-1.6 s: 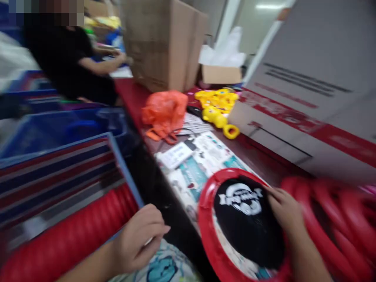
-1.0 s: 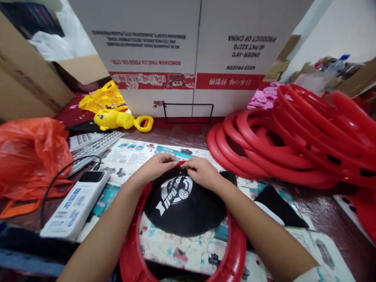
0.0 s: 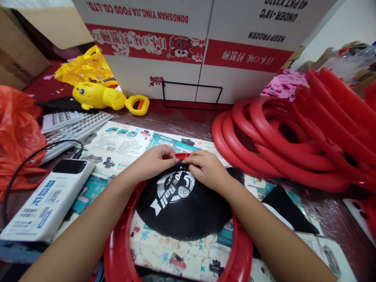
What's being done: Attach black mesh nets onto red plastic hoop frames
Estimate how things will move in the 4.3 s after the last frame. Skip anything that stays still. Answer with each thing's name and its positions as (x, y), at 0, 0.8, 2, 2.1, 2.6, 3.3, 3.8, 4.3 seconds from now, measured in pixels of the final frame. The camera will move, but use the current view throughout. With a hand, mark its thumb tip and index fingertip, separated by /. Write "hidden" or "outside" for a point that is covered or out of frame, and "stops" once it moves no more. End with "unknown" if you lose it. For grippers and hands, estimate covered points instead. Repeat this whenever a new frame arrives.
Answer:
red plastic hoop frame: (179, 231) (176, 237) (176, 234) (175, 233) (172, 232) stops
left hand: (179, 159)/(174, 165) (176, 168)/(178, 159) (179, 159)/(176, 166) (179, 159)/(177, 165) (174, 156)/(172, 164) (165, 162)/(162, 165) (163, 162)/(162, 164) (166, 161)/(164, 163)
right hand: (189, 162)/(180, 164) (199, 162)/(195, 163) (185, 165)/(184, 167) (185, 165)/(182, 165) (178, 162)/(175, 159) (181, 163)/(172, 164) (180, 164)/(172, 164) (181, 164)/(174, 161)

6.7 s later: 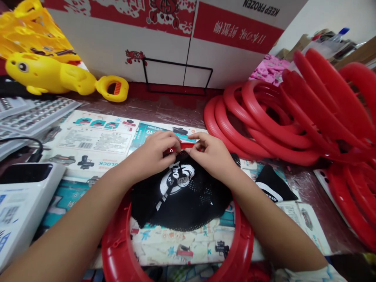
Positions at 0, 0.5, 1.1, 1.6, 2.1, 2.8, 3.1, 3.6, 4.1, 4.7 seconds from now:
left hand: (174, 152)/(177, 154) (174, 150)/(177, 151) (173, 147)/(175, 146) (175, 155)/(184, 155) (175, 156)/(185, 155) (178, 157)/(186, 153) (182, 159)/(192, 152) (181, 161)/(196, 156) (178, 161)/(196, 156) (167, 159)/(178, 144)
right hand: (189, 150)/(185, 139) (190, 163)/(190, 160) (192, 153)/(191, 158) (192, 152)/(191, 156) (193, 152)/(192, 156) (195, 153)/(195, 157) (202, 153)/(202, 155) (203, 155)/(203, 159) (203, 154)/(203, 159) (194, 162)/(193, 155)

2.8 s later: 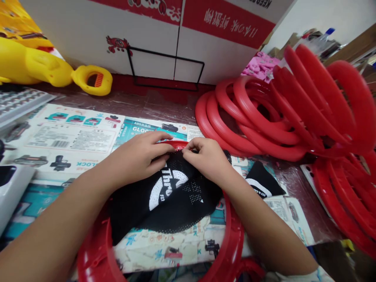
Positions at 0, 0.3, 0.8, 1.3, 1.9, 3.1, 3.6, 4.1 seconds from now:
black mesh net with white logo: (168, 193) (169, 192) (169, 193) (169, 193) (166, 193) (165, 195) (161, 197) (156, 200)
left hand: (167, 154)/(176, 150) (172, 156)/(183, 149) (171, 158)/(187, 153) (168, 158)/(187, 153) (156, 156)/(167, 140) (168, 151)/(181, 150) (167, 152)/(177, 148) (161, 154)/(182, 154)
right hand: (185, 150)/(185, 154) (193, 149)/(193, 151) (194, 151)/(194, 156) (194, 151)/(194, 156) (185, 159)/(183, 152) (191, 152)/(181, 152) (184, 160)/(179, 156) (192, 158)/(184, 159)

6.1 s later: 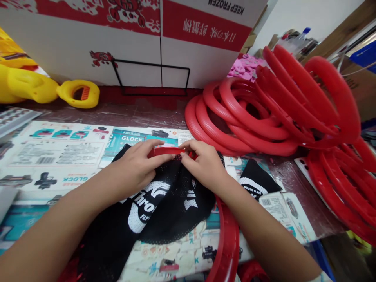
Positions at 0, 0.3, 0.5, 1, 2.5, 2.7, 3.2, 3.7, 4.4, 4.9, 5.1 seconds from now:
red plastic hoop frame: (153, 237) (154, 236) (152, 237) (153, 232) (157, 226) (157, 226) (156, 227) (153, 228) (153, 230) stops
left hand: (151, 162)/(174, 155) (151, 162)/(174, 155) (152, 163)/(173, 156) (146, 155)/(161, 143) (160, 158)/(170, 155) (159, 160)/(171, 153) (159, 160)/(169, 152) (154, 158)/(159, 148) (152, 161)/(172, 156) stops
right hand: (184, 154)/(177, 150) (183, 154)/(176, 152) (185, 156)/(177, 153) (182, 168)/(194, 175) (180, 154)/(180, 158) (180, 152)/(180, 157) (179, 152)/(181, 156) (181, 158)/(182, 164) (187, 154)/(183, 161) stops

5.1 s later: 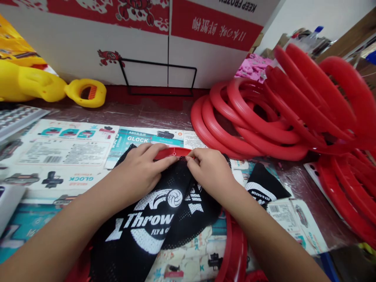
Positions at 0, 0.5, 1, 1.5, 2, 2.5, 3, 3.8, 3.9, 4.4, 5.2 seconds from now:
red plastic hoop frame: (159, 237) (159, 238) (159, 238) (166, 238) (179, 249) (173, 243) (173, 242) (171, 237) stops
black mesh net with white logo: (155, 215) (155, 215) (156, 215) (156, 222) (170, 235) (168, 231) (174, 228) stops
left hand: (159, 164)/(177, 156) (158, 164)/(177, 155) (155, 163)/(168, 148) (149, 164)/(154, 149) (140, 182)/(145, 160) (160, 156)/(155, 166) (167, 159)/(166, 166) (167, 157)/(163, 164) (168, 157)/(163, 164) (167, 158)/(162, 167) (174, 166)/(180, 159)
right hand: (190, 155)/(188, 162) (188, 158)/(185, 159) (190, 163)/(188, 167) (188, 172)/(183, 163) (187, 165)/(179, 158) (175, 170)/(180, 173) (182, 163)/(171, 165) (182, 162)/(173, 160) (182, 162)/(173, 160) (184, 164)/(175, 163) (189, 154)/(190, 160)

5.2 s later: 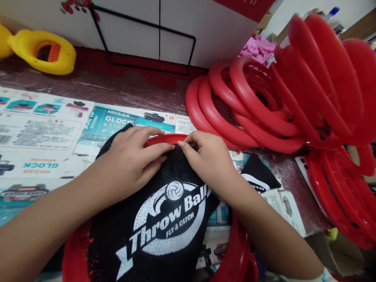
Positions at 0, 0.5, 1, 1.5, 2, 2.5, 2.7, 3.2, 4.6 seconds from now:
red plastic hoop frame: (155, 231) (156, 233) (156, 236) (155, 232) (155, 234) (143, 242) (146, 242) stops
black mesh net with white logo: (161, 218) (162, 218) (159, 221) (160, 219) (159, 220) (144, 232) (147, 230) (147, 224) (147, 224)
left hand: (163, 153)/(172, 146) (162, 154)/(171, 145) (161, 159)/(181, 150) (156, 160)/(178, 150) (154, 157)/(175, 146) (150, 153)/(150, 131) (157, 159)/(170, 140) (154, 158)/(175, 148) (156, 159)/(171, 145)
right hand: (182, 141)/(183, 148) (185, 145)/(187, 149) (194, 150)/(193, 158) (193, 143)/(192, 152) (194, 145)/(193, 152) (185, 160)/(187, 166) (190, 151)/(189, 160) (189, 146)/(189, 153) (187, 147)/(185, 149)

